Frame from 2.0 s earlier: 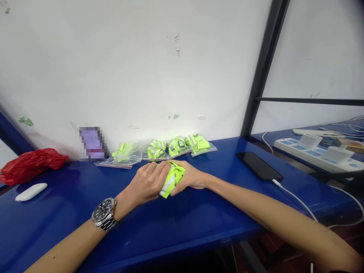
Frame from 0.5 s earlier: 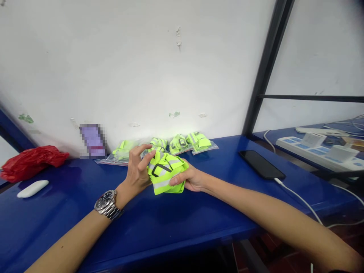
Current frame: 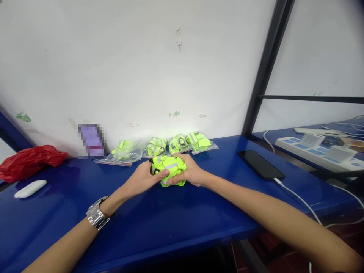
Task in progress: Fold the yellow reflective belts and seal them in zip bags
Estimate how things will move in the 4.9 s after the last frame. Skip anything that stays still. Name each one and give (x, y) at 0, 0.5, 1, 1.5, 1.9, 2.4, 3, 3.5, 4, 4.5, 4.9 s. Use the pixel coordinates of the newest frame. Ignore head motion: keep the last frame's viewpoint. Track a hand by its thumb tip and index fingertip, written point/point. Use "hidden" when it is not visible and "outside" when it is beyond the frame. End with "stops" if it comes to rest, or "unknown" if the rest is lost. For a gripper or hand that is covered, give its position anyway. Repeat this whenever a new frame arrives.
yellow reflective belt: (169, 170) (167, 173) (173, 165) (172, 171) (175, 171) (180, 172) (180, 174) (176, 176) (175, 168) stops
clear zip bag: (127, 150) (127, 150) (128, 151) (148, 150) (146, 155) (137, 167) (143, 171) (148, 165) (149, 158) stops
left hand: (169, 170)/(167, 164) (169, 171)/(164, 162) (125, 154)/(124, 144) (147, 164)/(143, 168) (147, 160)/(145, 165) (161, 188)/(161, 168) (167, 190)/(170, 153) (169, 188)/(173, 155) (163, 171)/(157, 176) (163, 171)/(161, 178) (164, 173)/(163, 179)
right hand: (170, 186)/(170, 166) (167, 189)/(161, 163) (170, 172)/(169, 160) (168, 175)/(170, 166) (169, 165)/(169, 163) (171, 170)/(171, 167) (171, 174)/(169, 170) (166, 175)/(163, 167) (170, 166)/(169, 159) (169, 163)/(171, 161) (168, 169)/(167, 162)

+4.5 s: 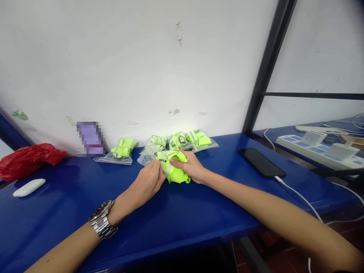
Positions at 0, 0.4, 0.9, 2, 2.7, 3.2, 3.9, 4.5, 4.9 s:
yellow reflective belt: (175, 167) (175, 167) (173, 165) (173, 177) (175, 172) (178, 174) (176, 190) (169, 187) (171, 195)
clear zip bag: (149, 155) (147, 156) (148, 156) (154, 180) (152, 171) (142, 167) (146, 167) (145, 161) (148, 161)
left hand: (163, 170)/(161, 176) (164, 171)/(163, 178) (164, 171)/(164, 176) (165, 192)/(168, 162) (161, 182)/(161, 155) (163, 178)/(168, 156) (173, 184)/(184, 167) (165, 178)/(165, 159) (169, 184)/(173, 163)
right hand: (169, 162)/(171, 159) (168, 167)/(167, 160) (166, 167)/(167, 160) (171, 173)/(166, 170) (176, 178)/(170, 162) (175, 179)/(170, 166) (167, 187)/(166, 176) (174, 154)/(165, 166) (166, 173)/(167, 171)

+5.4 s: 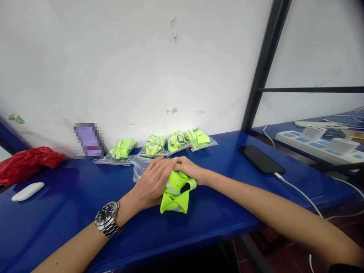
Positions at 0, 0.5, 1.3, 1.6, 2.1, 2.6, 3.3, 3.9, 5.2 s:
yellow reflective belt: (176, 191) (168, 190) (160, 171) (150, 169) (161, 175) (151, 166) (154, 154) (157, 159) (167, 163)
clear zip bag: (143, 168) (142, 166) (145, 169) (150, 172) (158, 174) (154, 171) (154, 154) (157, 156) (166, 162)
left hand: (176, 187)/(177, 159) (172, 188)/(165, 159) (168, 176)/(156, 150) (176, 182)/(179, 163) (174, 182)/(163, 156) (176, 185)/(176, 168) (165, 163)/(152, 133) (143, 150)/(139, 151) (142, 145)/(139, 145)
right hand: (168, 170)/(168, 169) (164, 180)/(171, 171) (160, 178)/(162, 159) (164, 173)/(170, 165) (166, 174)/(172, 168) (173, 170)/(177, 171) (168, 161)/(166, 163) (176, 158)/(172, 155) (185, 144)/(188, 147)

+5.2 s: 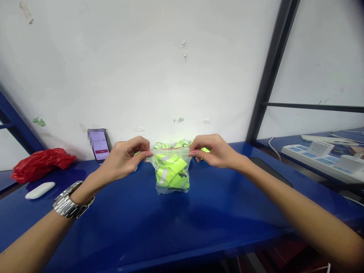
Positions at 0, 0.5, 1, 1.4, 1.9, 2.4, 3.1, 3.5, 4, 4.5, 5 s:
yellow reflective belt: (172, 171) (173, 172) (178, 166) (178, 168) (175, 172) (175, 172) (175, 172) (176, 172) (177, 174) (179, 176) (178, 171)
clear zip bag: (172, 170) (172, 172) (177, 165) (177, 166) (174, 171) (174, 171) (174, 171) (176, 170) (176, 171) (178, 175) (178, 171)
left hand: (151, 153)/(148, 153) (149, 154)/(149, 148) (150, 153)/(149, 153) (156, 166)/(154, 162) (149, 158)/(150, 159) (149, 158)/(151, 159) (149, 159)/(151, 159) (157, 159)/(157, 150) (159, 162)/(163, 166) (165, 174)/(162, 181) (162, 169)/(158, 172)
right hand: (190, 154)/(193, 157) (189, 151)/(181, 145) (195, 148)/(193, 153) (194, 147)/(192, 153) (198, 150)/(193, 155) (195, 152)/(195, 157) (192, 153)/(195, 158) (193, 153)/(194, 157) (191, 155)/(188, 156) (194, 157)/(188, 158) (183, 191)/(171, 179)

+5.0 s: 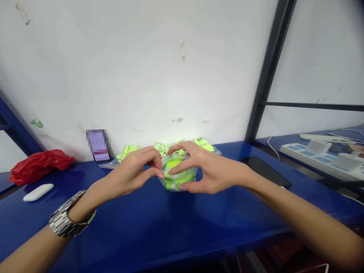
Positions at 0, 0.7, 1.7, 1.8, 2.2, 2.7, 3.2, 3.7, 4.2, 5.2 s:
clear zip bag: (178, 172) (174, 173) (176, 172) (174, 172) (170, 169) stops
left hand: (162, 170)/(157, 173) (162, 165)/(158, 170) (152, 158)/(152, 159) (152, 157)/(151, 156) (147, 151)/(149, 149) (148, 155)/(149, 156) (147, 158)/(145, 158) (146, 160)/(146, 159) (146, 162)/(147, 161) (148, 163)/(148, 164)
right hand: (183, 192)/(170, 180) (179, 192)/(180, 186) (189, 155)/(194, 157) (188, 151)/(193, 154) (184, 151)/(181, 146) (191, 151)/(190, 154) (196, 152)/(190, 156) (194, 154)/(193, 158) (193, 154)/(194, 158) (187, 157)/(190, 160)

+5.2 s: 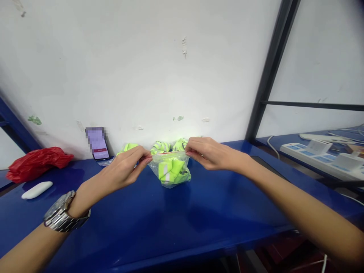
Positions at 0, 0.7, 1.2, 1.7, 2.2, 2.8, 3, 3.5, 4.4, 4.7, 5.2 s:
left hand: (149, 161)/(149, 162) (153, 165)/(158, 160) (154, 161)/(158, 161) (155, 162)/(157, 163) (156, 161)/(162, 157) (160, 162)/(161, 165) (160, 162)/(160, 165) (159, 162)/(158, 167) (159, 162)/(160, 167) (161, 164)/(162, 165) (163, 166)/(164, 167)
right hand: (189, 155)/(192, 159) (189, 156)/(189, 159) (184, 156)/(185, 160) (191, 156)/(188, 160) (185, 157)/(190, 160) (184, 155)/(182, 161) (188, 154)/(183, 162) (181, 156)/(183, 163) (186, 154)/(183, 163) (181, 157)/(181, 162) (180, 159)/(179, 166)

